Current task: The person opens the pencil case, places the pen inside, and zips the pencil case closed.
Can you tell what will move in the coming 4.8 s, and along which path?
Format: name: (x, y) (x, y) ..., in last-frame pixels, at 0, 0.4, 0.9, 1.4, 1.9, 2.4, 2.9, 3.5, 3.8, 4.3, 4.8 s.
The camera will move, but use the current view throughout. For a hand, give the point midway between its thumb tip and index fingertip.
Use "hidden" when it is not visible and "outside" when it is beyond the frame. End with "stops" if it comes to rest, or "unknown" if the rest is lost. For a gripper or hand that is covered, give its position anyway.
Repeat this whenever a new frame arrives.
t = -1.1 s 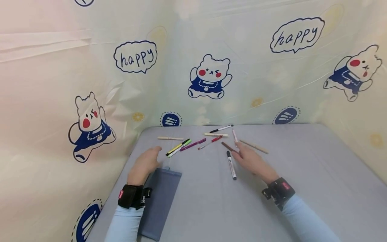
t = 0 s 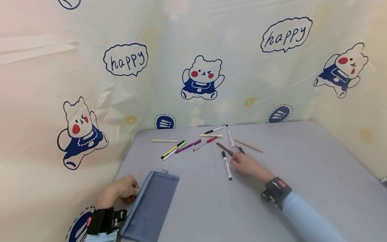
blue mesh pencil case: (151, 205) (152, 206) (153, 206) (152, 194) (158, 183) (168, 174) (167, 173) (166, 175) (169, 176) (168, 175) (172, 180)
white marker with black cap: (227, 165) (227, 165) (227, 165) (227, 166) (227, 166) (226, 165) (223, 162) (209, 156) (200, 156) (185, 158) (176, 162)
left hand: (132, 196) (135, 200) (137, 197) (133, 182) (138, 167) (151, 161) (158, 163) (162, 164) stops
right hand: (225, 163) (220, 164) (220, 165) (220, 166) (220, 165) (219, 164) (215, 161) (202, 156) (194, 156) (177, 157) (173, 158)

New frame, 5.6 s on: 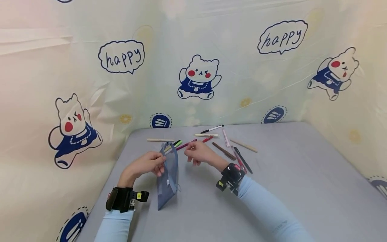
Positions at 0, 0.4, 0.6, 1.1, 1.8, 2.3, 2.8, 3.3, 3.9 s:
brown pen: (224, 151) (224, 151) (224, 151) (224, 151) (224, 151) (220, 151) (215, 151) (205, 151) (188, 154)
right hand: (179, 154) (191, 153) (196, 153) (206, 150) (213, 148) (214, 149) (209, 150) (200, 150) (184, 153)

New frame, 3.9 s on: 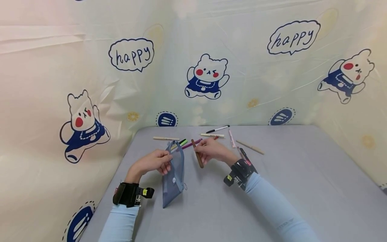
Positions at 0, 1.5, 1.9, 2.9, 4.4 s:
right hand: (190, 152) (180, 151) (189, 150) (227, 149) (235, 157)

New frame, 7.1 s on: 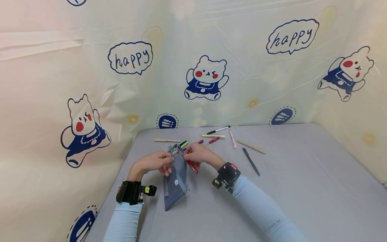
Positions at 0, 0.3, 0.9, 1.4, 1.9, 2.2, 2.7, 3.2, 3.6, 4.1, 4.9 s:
black pen: (251, 161) (251, 161) (251, 161) (251, 161) (251, 161) (251, 161) (251, 161) (251, 161) (251, 161) (252, 166) (232, 159)
right hand: (179, 159) (177, 160) (173, 159) (185, 158) (199, 155) (209, 155) (229, 150) (241, 153) (242, 155) (242, 155) (225, 150)

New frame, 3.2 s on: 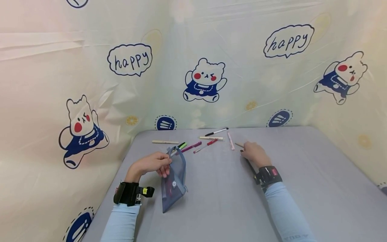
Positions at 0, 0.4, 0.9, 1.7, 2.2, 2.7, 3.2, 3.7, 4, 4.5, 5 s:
black pen: (250, 165) (250, 165) (250, 164) (231, 158) (216, 156) (202, 155) (190, 158) (183, 161) (178, 171) (179, 172) hidden
right hand: (239, 154) (240, 156) (240, 156) (223, 152) (210, 149) (192, 149) (181, 152) (174, 157) (171, 156) (170, 164) (174, 154)

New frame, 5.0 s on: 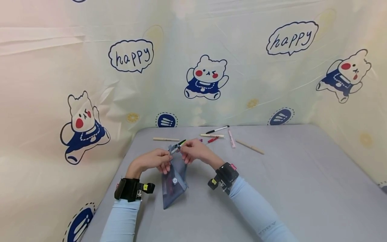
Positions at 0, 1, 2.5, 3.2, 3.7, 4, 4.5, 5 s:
tan wooden pen: (250, 147) (250, 147) (250, 147) (242, 145) (243, 144) (244, 143) (235, 144) (219, 143)
right hand: (175, 152) (207, 147) (240, 144) (242, 146) (243, 145) (242, 144) (229, 142) (214, 143)

